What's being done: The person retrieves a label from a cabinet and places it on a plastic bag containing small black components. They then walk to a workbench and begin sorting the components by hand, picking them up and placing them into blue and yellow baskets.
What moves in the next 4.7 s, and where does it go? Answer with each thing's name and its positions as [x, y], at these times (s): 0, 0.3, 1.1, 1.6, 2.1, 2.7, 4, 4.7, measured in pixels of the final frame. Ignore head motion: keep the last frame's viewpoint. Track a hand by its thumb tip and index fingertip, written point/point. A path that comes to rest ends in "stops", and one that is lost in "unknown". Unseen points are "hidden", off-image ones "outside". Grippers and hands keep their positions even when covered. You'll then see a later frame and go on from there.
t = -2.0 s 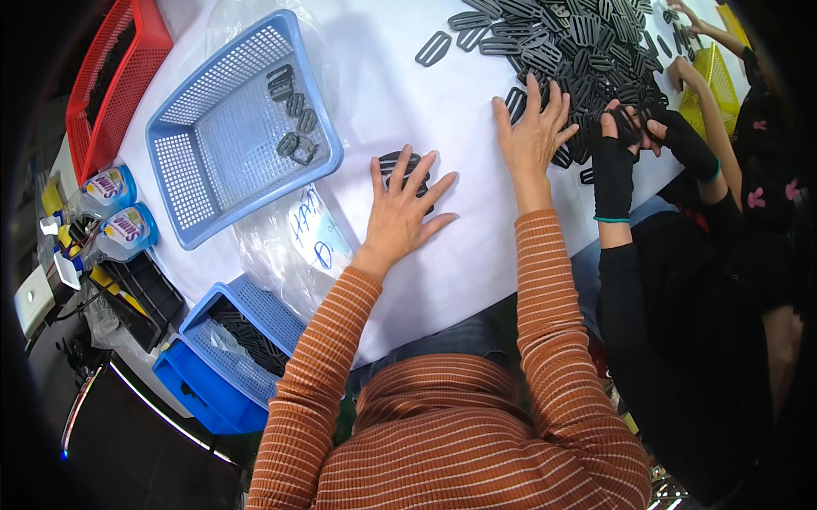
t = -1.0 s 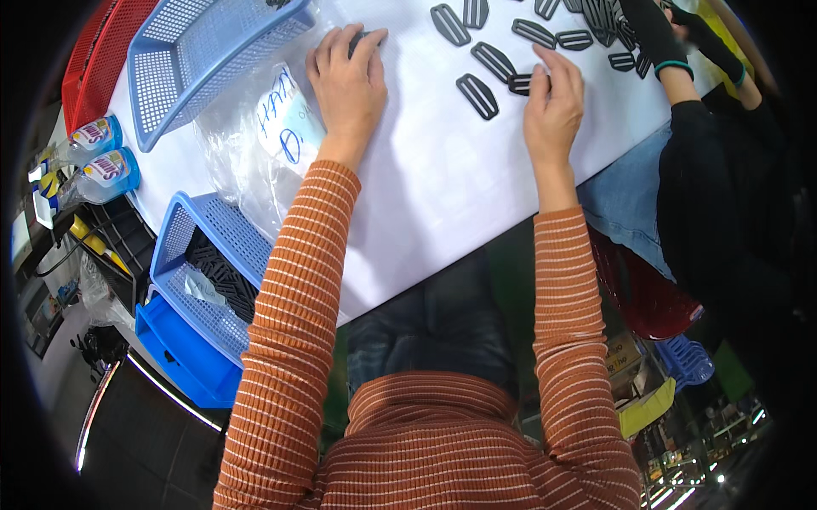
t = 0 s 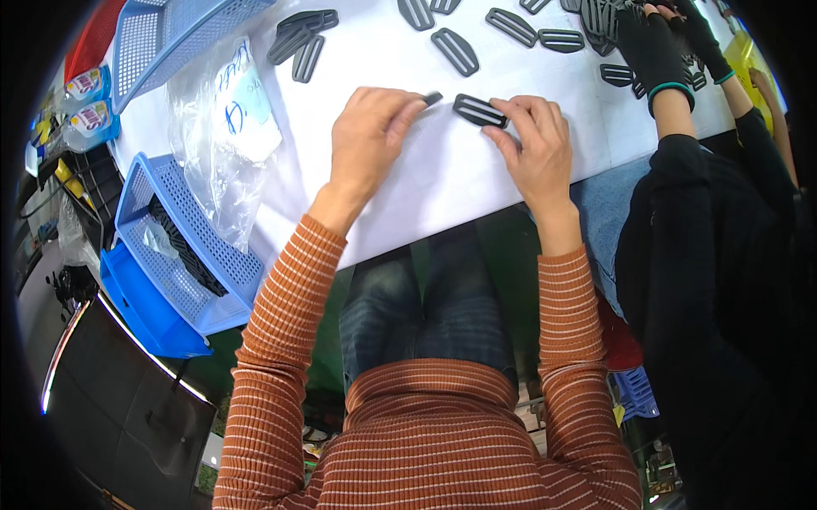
black plastic slide buckle: [426, 101] [411, 132] [405, 122] stops
black plastic slide buckle: [481, 111] [462, 129] stops
black plastic slide buckle: [454, 52] [454, 52] [440, 68] stops
black plastic slide buckle: [415, 10] [415, 10] [415, 10] [415, 10] [415, 10] [403, 65] [408, 118] [312, 74]
black plastic slide buckle: [444, 4] [444, 4] [444, 4] outside [474, 27] [479, 29] [423, 117] [314, 81]
left hand: [419, 110]/[419, 93] [385, 121]/[418, 123] [393, 118]/[406, 122] [389, 111]/[390, 104] [378, 108]/[387, 97] [385, 77]/[389, 57] [395, 119]/[408, 105] [317, 81]/[305, 67]
right hand: [491, 131]/[499, 104] [476, 144]/[482, 118] [470, 87]/[476, 83] outside [446, 29]/[468, 10] [420, 69]/[423, 69] [460, 115]/[456, 114] [465, 80]/[483, 70]

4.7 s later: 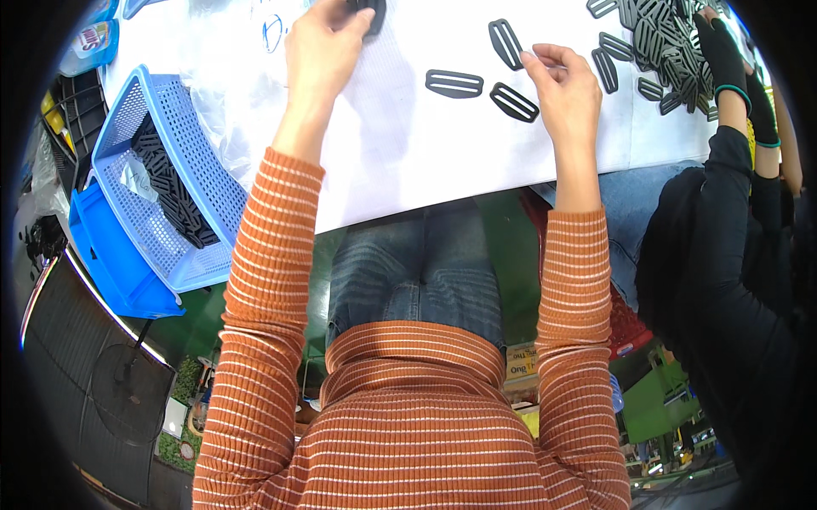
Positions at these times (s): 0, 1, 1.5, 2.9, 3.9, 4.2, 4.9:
black plastic slide buckle: [454, 84] [452, 93] [447, 97] outside hidden hidden hidden
black plastic slide buckle: [514, 102] [492, 106] [479, 104] [385, 1] hidden hidden hidden
black plastic slide buckle: [507, 45] [507, 45] [507, 45] [488, 36] [472, 95] stops
black plastic slide buckle: hidden hidden hidden hidden hidden outside [505, 42]
black plastic slide buckle: hidden hidden hidden hidden hidden outside [525, 6]
black plastic slide buckle: hidden hidden hidden hidden hidden outside [561, 38]
left hand: [372, 19]/[358, 4] [445, 98]/[449, 89] [428, 104]/[444, 94] [369, 4]/outside [478, 59]/[503, 39] [473, 59]/[496, 40] [451, 56]/[460, 46]
right hand: [523, 58]/[537, 54] [498, 115]/[504, 107] [497, 113]/[492, 106] [510, 47]/[506, 43] [561, 9]/outside [540, 11]/outside [554, 41]/[553, 31]

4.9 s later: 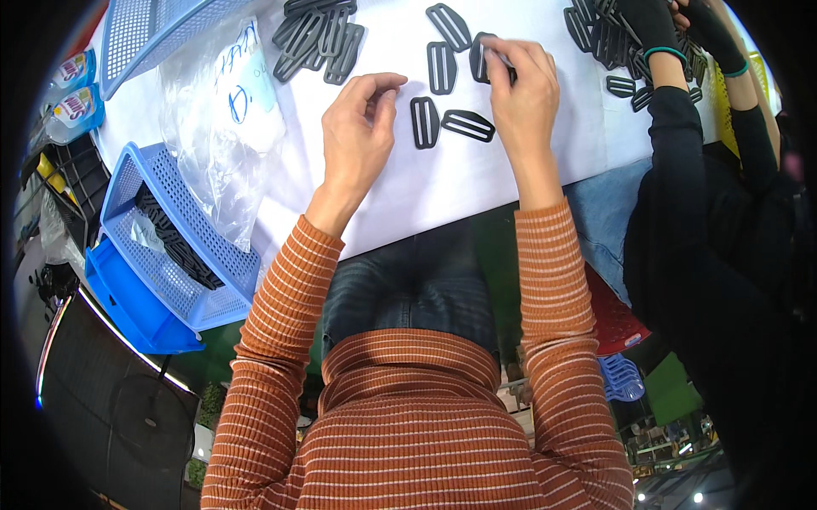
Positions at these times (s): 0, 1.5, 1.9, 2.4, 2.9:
black plastic slide buckle: [440, 68] [380, 61] [382, 64] [422, 123] [455, 165]
black plastic slide buckle: [484, 57] [467, 71] stops
left hand: [390, 94]/[399, 82] [384, 83]/[367, 59] [365, 101]/[349, 82] [398, 132]/[409, 118] [451, 184]/[449, 175]
right hand: [491, 55]/[488, 44] [435, 86]/[449, 66] [391, 82]/[390, 36] [452, 87]/[447, 94] [469, 90]/[473, 81]

